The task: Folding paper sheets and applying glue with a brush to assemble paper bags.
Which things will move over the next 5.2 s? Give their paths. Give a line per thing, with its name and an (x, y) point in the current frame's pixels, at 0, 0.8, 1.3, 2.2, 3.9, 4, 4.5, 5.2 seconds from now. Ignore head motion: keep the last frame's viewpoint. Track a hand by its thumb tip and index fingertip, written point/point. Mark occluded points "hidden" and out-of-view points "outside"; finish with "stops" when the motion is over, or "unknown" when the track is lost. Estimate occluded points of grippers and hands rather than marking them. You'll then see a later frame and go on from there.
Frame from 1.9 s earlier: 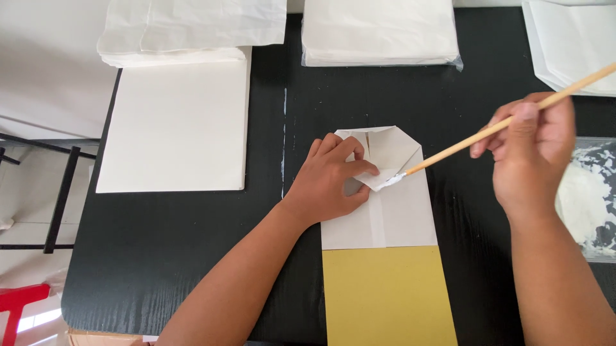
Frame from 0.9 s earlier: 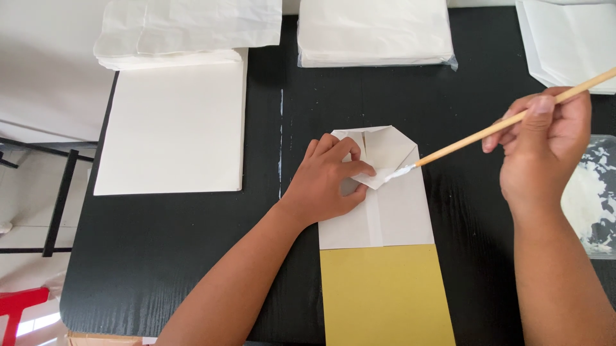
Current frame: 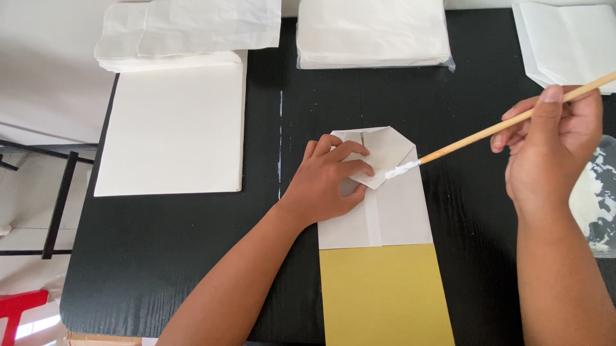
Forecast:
long wooden glue brush: (508, 123) (505, 118) (506, 120) (508, 119) outside outside outside (600, 212)
left hand: (364, 186)/(370, 178) (365, 185)/(370, 177) (364, 186)/(371, 176) (364, 185)/(371, 176) (364, 183)/(372, 173) (362, 186)/(373, 174) (362, 186)/(375, 174) (356, 178)/(370, 157)
right hand: (552, 87)/(545, 97) (523, 90)/(524, 101) (530, 90)/(531, 101) (534, 90)/(537, 101) outside outside outside (446, 241)/(449, 185)

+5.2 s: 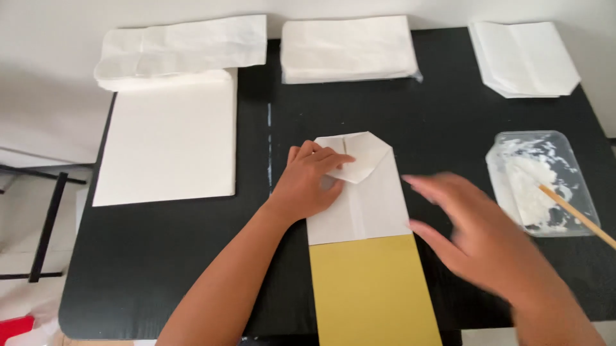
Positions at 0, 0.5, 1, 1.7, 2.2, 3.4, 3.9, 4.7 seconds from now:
left hand: (339, 184)/(350, 164) (330, 175)/(336, 145) (324, 172)/(329, 142) (324, 173)/(330, 146) (322, 173)/(327, 147) (342, 183)/(342, 161) (344, 184)/(343, 159) (331, 187)/(330, 169)
right hand: (420, 233)/(417, 182) (361, 182)/(361, 151) (363, 172)/(363, 147) (362, 167)/(363, 146) (354, 166)/(341, 165) (378, 176)/(362, 164) (384, 182)/(372, 175) (373, 183)/(359, 169)

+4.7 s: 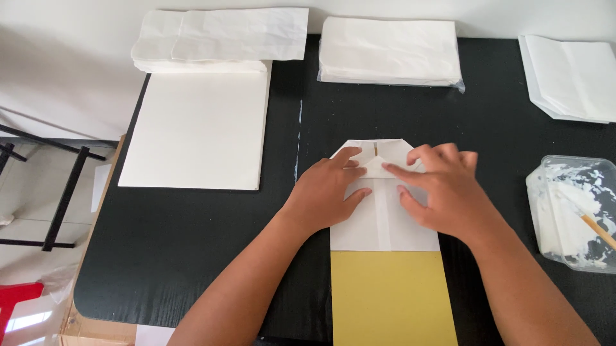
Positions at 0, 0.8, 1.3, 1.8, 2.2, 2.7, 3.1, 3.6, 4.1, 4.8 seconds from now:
left hand: (363, 192)/(363, 173) (357, 193)/(357, 174) (361, 193)/(357, 174) (372, 198)/(368, 172) (379, 201)/(369, 169) (371, 189)/(362, 168) (369, 196)/(367, 170) (364, 192)/(367, 167) (361, 194)/(362, 174) (358, 193)/(363, 179)
right hand: (406, 192)/(392, 176) (390, 184)/(377, 170) (399, 186)/(380, 169) (412, 183)/(397, 172) (419, 184)/(408, 177) (420, 168)/(415, 172) (403, 179)/(386, 162) (396, 179)/(382, 161) (416, 186)/(403, 172) (411, 176)/(406, 158)

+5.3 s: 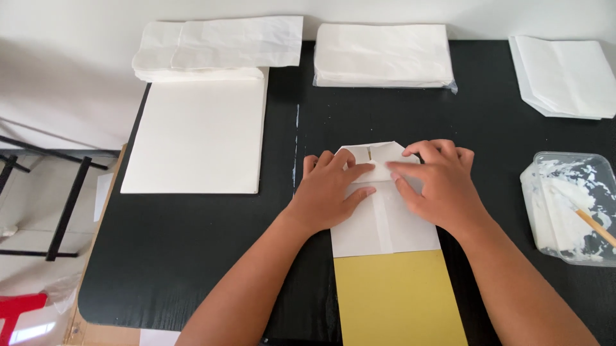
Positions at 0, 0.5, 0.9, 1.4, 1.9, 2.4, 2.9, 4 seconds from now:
long wooden glue brush: (596, 227) (596, 227) (596, 227) outside outside outside outside outside
left hand: (368, 191)/(369, 170) (377, 198)/(373, 169) (384, 210)/(384, 175) (383, 207)/(387, 169) (384, 208)/(389, 174) (383, 208)/(388, 175) (381, 210)/(386, 175) (380, 211)/(385, 175)
right hand: (398, 181)/(389, 172) (399, 186)/(399, 182) (499, 314)/(519, 343) outside outside outside outside outside

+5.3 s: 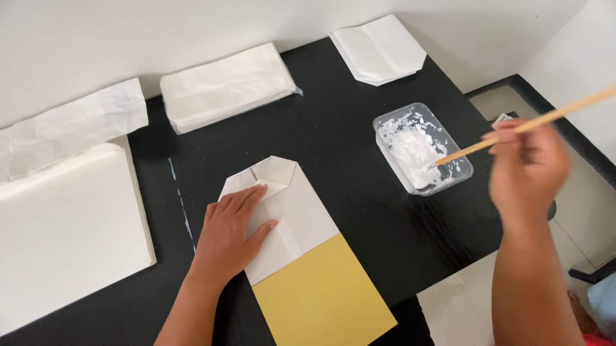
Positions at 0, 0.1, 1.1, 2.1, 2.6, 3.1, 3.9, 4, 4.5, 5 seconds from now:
long wooden glue brush: (525, 127) (521, 127) (305, 66) (292, 78) (283, 82) (257, 105) (259, 109) (259, 111) (261, 106) (266, 97)
left hand: (271, 221)/(264, 187) (273, 222)/(264, 187) (280, 225)/(258, 181) (298, 220)/(273, 174) (286, 211)/(279, 181) (296, 214)/(277, 182) stops
right hand: (506, 125)/(501, 126) (546, 111)/(533, 119) (321, 26)/(319, 42) (295, 47)/(297, 62) (279, 61)/(283, 68) (238, 123)/(242, 123) (239, 127)/(241, 129) (239, 129)/(238, 134) (241, 123)/(243, 126) (246, 106)/(255, 108)

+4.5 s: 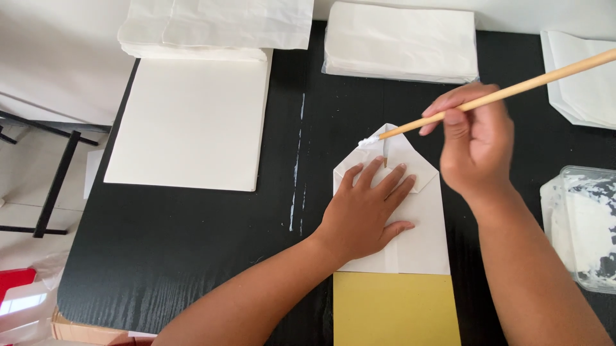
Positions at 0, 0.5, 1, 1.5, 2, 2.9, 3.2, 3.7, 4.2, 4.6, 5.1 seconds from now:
long wooden glue brush: (491, 98) (495, 87) (497, 84) (515, 82) (515, 81) (509, 92) (507, 99) (511, 101) (512, 104) (528, 90) (564, 84)
left hand: (414, 226)/(410, 178) (414, 226)/(412, 178) (414, 225)/(411, 179) (414, 226)/(412, 178) (414, 229)/(410, 170) (413, 227)/(410, 169) (414, 226)/(410, 169) (414, 226)/(410, 170) (413, 226)/(409, 170) (416, 220)/(409, 165) (434, 199)/(412, 146)
right hand: (451, 107)/(441, 109) (464, 87)/(464, 93) (466, 83)/(470, 91) (498, 73)/(502, 84) (494, 75)/(495, 85) (470, 95)/(477, 92) (469, 100)/(479, 95) (461, 106)/(469, 101) (467, 106)/(477, 101) (535, 80)/(549, 75) (580, 76)/(601, 65)

